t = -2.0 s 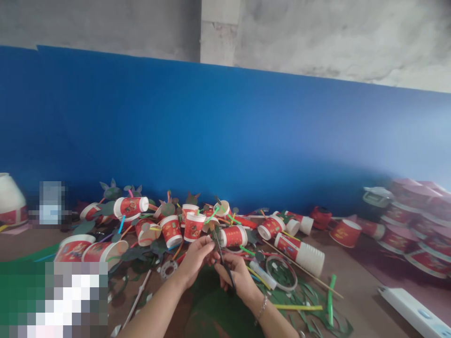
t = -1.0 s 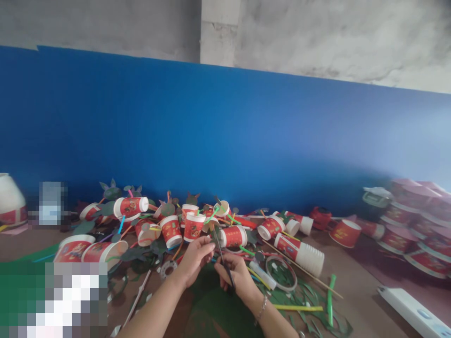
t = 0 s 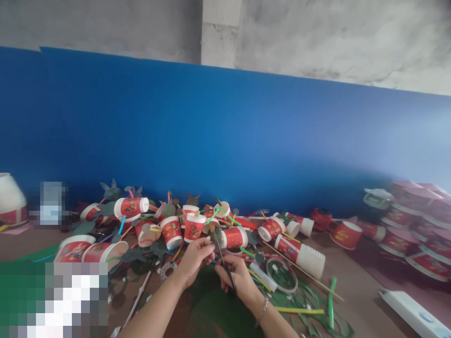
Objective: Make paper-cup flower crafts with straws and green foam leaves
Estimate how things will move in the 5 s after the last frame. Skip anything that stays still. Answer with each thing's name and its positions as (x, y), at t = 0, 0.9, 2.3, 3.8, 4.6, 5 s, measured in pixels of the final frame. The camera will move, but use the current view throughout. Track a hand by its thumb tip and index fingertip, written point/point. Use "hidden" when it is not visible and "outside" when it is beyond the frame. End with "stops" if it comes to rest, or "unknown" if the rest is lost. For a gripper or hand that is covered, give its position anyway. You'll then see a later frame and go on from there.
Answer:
left hand: (217, 247)/(212, 253) (216, 246)/(211, 252) (216, 245)/(217, 246) (199, 282)/(199, 278) (194, 263)/(197, 270) (192, 273)/(194, 267)
right hand: (211, 267)/(214, 271) (211, 269)/(215, 274) (220, 257)/(220, 261) (223, 255)/(224, 259) (222, 255)/(225, 252) (218, 260)/(223, 257)

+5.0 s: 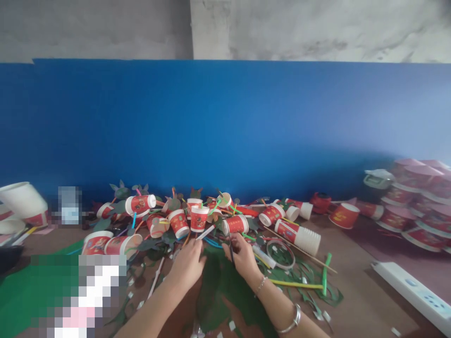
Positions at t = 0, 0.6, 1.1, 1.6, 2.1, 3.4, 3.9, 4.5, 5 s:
black-handled scissors: (232, 250) (232, 248) (239, 242) (226, 247) stops
larger green foam piece: (210, 281) (217, 275) (222, 243) (212, 233) (213, 233) (214, 234) (212, 235) stops
left hand: (200, 257)/(202, 252) (208, 285)/(207, 276) (222, 244)/(218, 247) (210, 237)/(210, 241) (212, 239)/(211, 249) (215, 240)/(209, 253) (218, 242)/(219, 241) stops
right hand: (223, 245)/(227, 242) (222, 244)/(226, 243) (228, 240)/(230, 238) (215, 254)/(217, 253) (215, 254)/(218, 256) stops

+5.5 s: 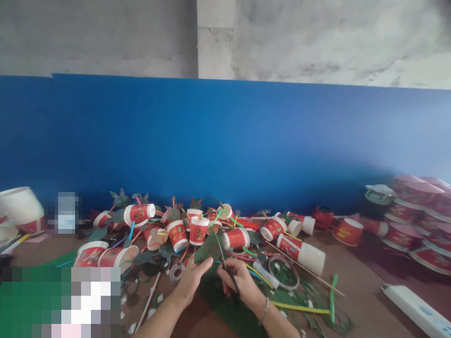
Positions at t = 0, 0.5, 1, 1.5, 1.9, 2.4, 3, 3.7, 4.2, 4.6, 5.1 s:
right hand: (213, 272)/(219, 277) (213, 270)/(218, 276) (215, 269)/(219, 272) (214, 268)/(219, 273) (215, 269)/(218, 260) (216, 268)/(221, 252) (214, 270)/(220, 262) (215, 269)/(221, 258) (216, 267)/(220, 258) (214, 270)/(219, 261) (215, 270)/(219, 261)

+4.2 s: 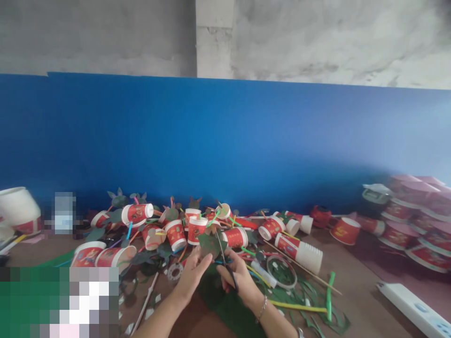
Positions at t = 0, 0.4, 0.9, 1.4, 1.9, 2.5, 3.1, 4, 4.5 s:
left hand: (212, 254)/(214, 259) (213, 258)/(214, 260) (212, 257)/(211, 265) (211, 254)/(212, 251) (213, 257)/(212, 264) (209, 253)/(211, 251) (211, 255)/(210, 263) (209, 253)/(214, 256) (212, 256)/(209, 243)

